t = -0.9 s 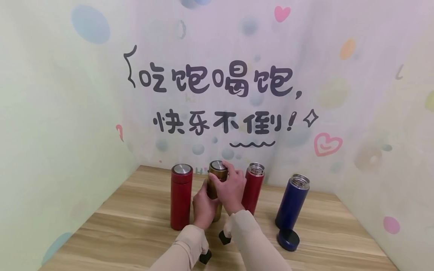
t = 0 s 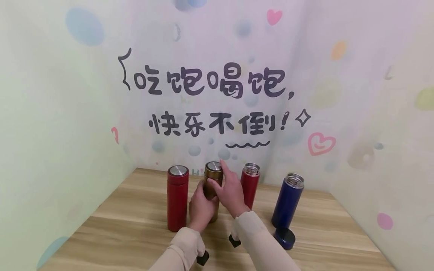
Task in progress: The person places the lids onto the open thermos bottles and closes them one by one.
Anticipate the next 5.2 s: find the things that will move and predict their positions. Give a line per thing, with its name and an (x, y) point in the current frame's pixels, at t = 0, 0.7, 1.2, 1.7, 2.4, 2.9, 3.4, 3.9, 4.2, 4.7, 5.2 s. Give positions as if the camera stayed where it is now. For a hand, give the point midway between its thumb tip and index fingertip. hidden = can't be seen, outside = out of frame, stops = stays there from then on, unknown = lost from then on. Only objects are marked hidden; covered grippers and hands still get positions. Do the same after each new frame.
red thermos lid: hidden (242, 226) (242, 226) (242, 226) (242, 226) (243, 225) (244, 224) (245, 224) (247, 225) (251, 222) (257, 218)
left hand: (210, 186) (212, 185) (219, 193) (226, 197) (238, 194) (242, 181) (242, 181) (247, 186) (246, 186) (245, 188) (244, 190)
right hand: (214, 170) (224, 179) (230, 189) (237, 198) (243, 210) (241, 215) (239, 222) (240, 223) (240, 225) (245, 222) (250, 216)

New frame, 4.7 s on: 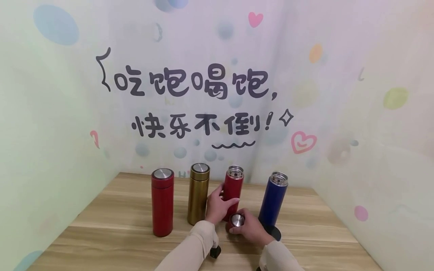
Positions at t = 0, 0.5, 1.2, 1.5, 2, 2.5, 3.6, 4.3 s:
red thermos lid: (237, 222) (243, 218) (248, 210) (249, 204) (250, 189) (247, 177) (236, 168) (235, 170)
right hand: (232, 222) (237, 216) (244, 207) (245, 200) (247, 185) (246, 172) (233, 164) (233, 168)

